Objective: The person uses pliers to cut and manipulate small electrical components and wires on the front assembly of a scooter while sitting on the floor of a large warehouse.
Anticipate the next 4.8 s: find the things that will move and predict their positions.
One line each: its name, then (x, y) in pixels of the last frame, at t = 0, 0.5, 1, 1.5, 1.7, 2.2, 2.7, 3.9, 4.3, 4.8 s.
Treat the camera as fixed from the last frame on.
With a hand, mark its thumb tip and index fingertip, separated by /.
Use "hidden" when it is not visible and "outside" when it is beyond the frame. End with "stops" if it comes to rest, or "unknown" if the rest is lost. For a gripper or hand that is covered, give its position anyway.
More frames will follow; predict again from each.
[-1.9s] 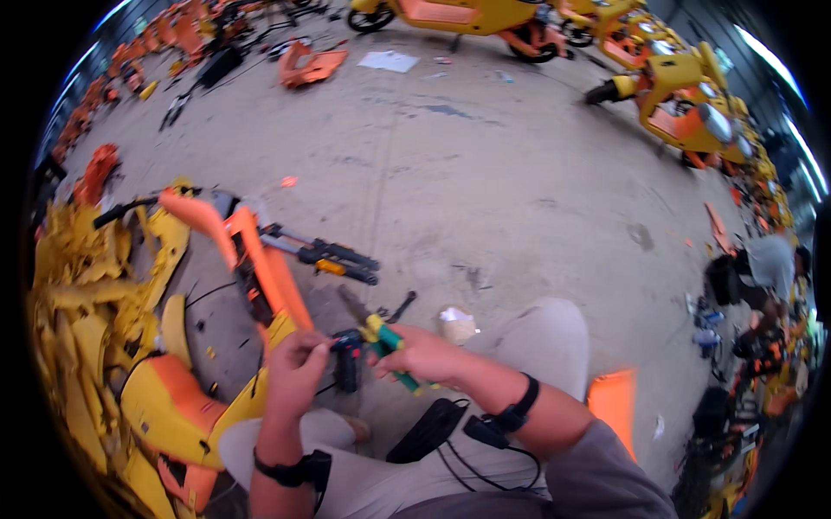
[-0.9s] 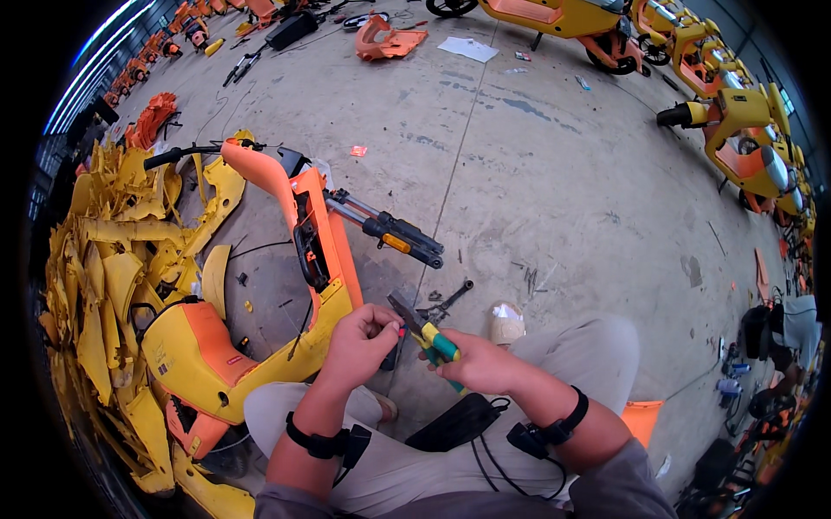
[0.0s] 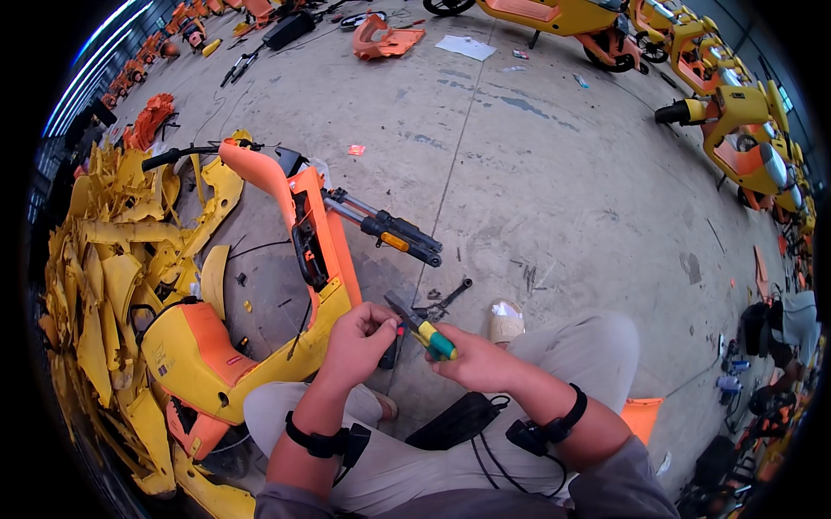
green and yellow pliers: (423, 331) (423, 330) (424, 328) (439, 308) (441, 307) (455, 302) (438, 316) (428, 321) stops
right hand: (433, 368)/(425, 340) (434, 365)/(429, 330) (433, 360)/(430, 327) (464, 336)/(455, 300) (470, 331)/(459, 293) (448, 333)/(439, 312) (445, 353)/(429, 325) (437, 353)/(431, 320) (431, 351)/(434, 320) (440, 345)/(439, 317)

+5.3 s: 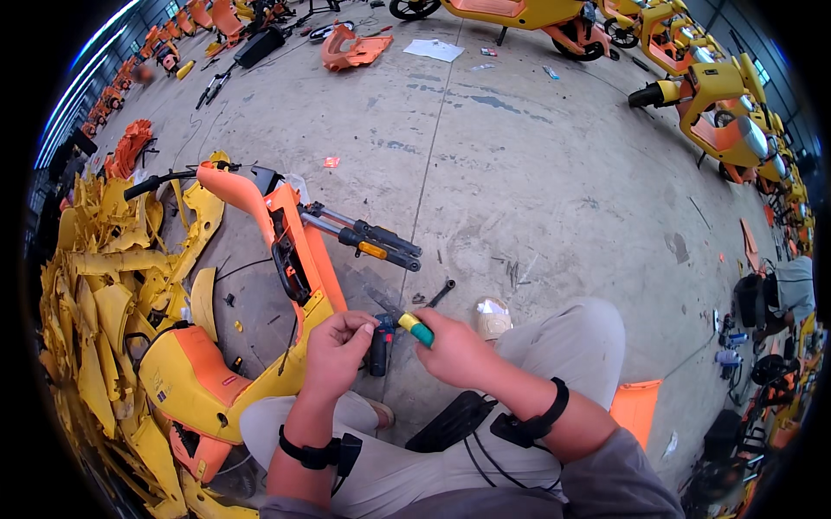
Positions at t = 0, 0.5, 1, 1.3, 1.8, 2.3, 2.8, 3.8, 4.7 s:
green and yellow pliers: (405, 322) (421, 320) (409, 331) (407, 335) (399, 334) (384, 321) (382, 315) (393, 317) (399, 310)
left hand: (369, 328)/(371, 325) (368, 328)/(369, 326) (368, 329)/(371, 323) (374, 329)/(375, 326) (368, 329)/(370, 328) (348, 312)/(349, 312) (345, 307)/(345, 301) (364, 298)/(362, 300) (365, 295)/(364, 287)
right hand: (421, 346)/(418, 318) (427, 352)/(419, 334) (418, 364)/(405, 346) (419, 369)/(407, 350) (416, 365)/(405, 335) (408, 352)/(400, 330) (406, 345)/(400, 319) (418, 351)/(404, 333) (421, 345)/(411, 324)

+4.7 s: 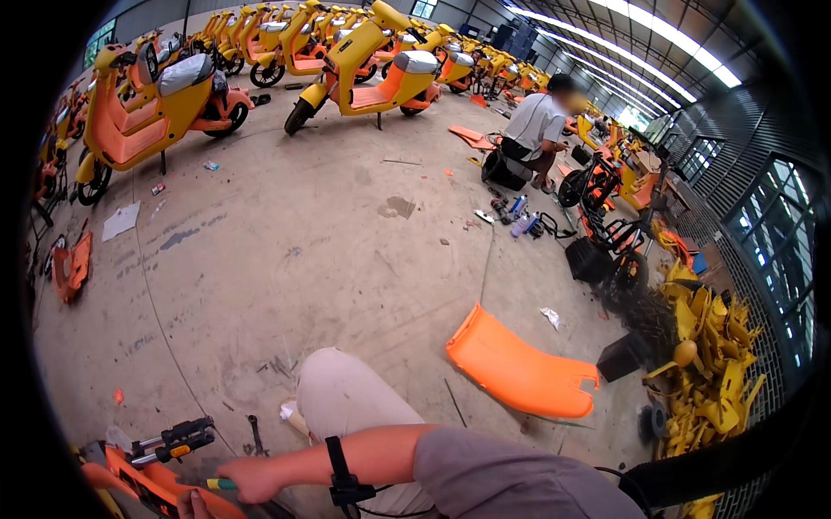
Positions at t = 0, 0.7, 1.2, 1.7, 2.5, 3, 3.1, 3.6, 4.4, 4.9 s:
green and yellow pliers: (214, 484) (204, 487) (200, 485) (189, 460) (221, 482) (234, 482) (229, 493) (209, 465) (221, 506) (215, 500)
left hand: (191, 492)/(189, 486) (181, 495)/(181, 493) (179, 495)/(184, 496) (172, 498)/(176, 501) (182, 497)/(183, 496) (189, 492)/(191, 493) (184, 501)/(186, 501) (186, 501)/(188, 503) (196, 509)/(197, 509) (198, 505)/(197, 504)
right hand: (248, 492)/(231, 485) (229, 504)/(221, 489) (225, 501)/(213, 475) (219, 466)/(202, 448) (228, 500)/(219, 489) (240, 502)/(234, 496) (229, 506)/(229, 506) (236, 495)/(218, 480) outside/(225, 505) (246, 511)/(234, 496)

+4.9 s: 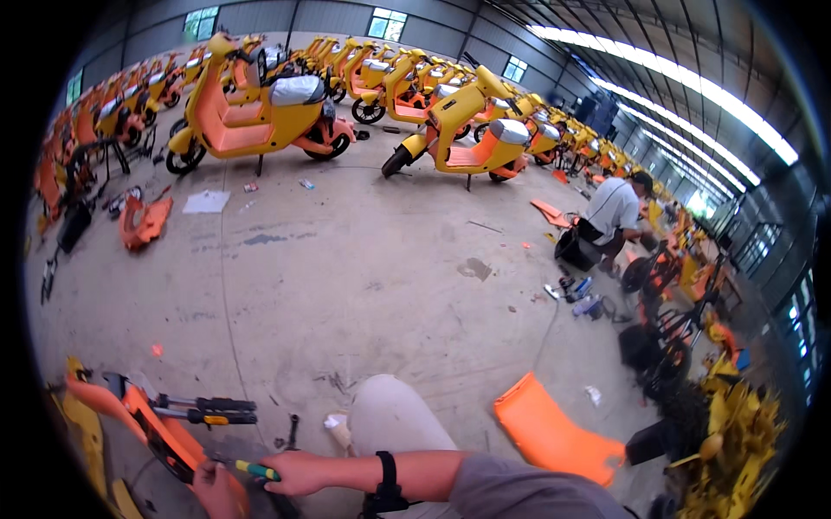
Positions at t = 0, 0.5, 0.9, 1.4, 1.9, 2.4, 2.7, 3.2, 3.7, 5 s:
green and yellow pliers: (247, 467) (249, 464) (234, 461) (241, 446) (246, 447) (257, 443) (272, 458) (265, 461) (267, 463) (261, 458)
left hand: (222, 466)/(222, 465) (217, 461)/(216, 458) (210, 458)/(206, 456) (214, 458)/(206, 458) (220, 461)/(211, 464) (220, 461)/(210, 459) (222, 461)/(218, 461) (232, 465)/(231, 467) stops
right hand: (276, 487)/(269, 471) (271, 482)/(261, 463) (265, 472)/(254, 464) (271, 464)/(259, 456) (276, 463)/(267, 453) (272, 465)/(273, 465) (273, 478)/(270, 475) (283, 484)/(274, 481) (286, 486)/(281, 478) (281, 471)/(275, 456)

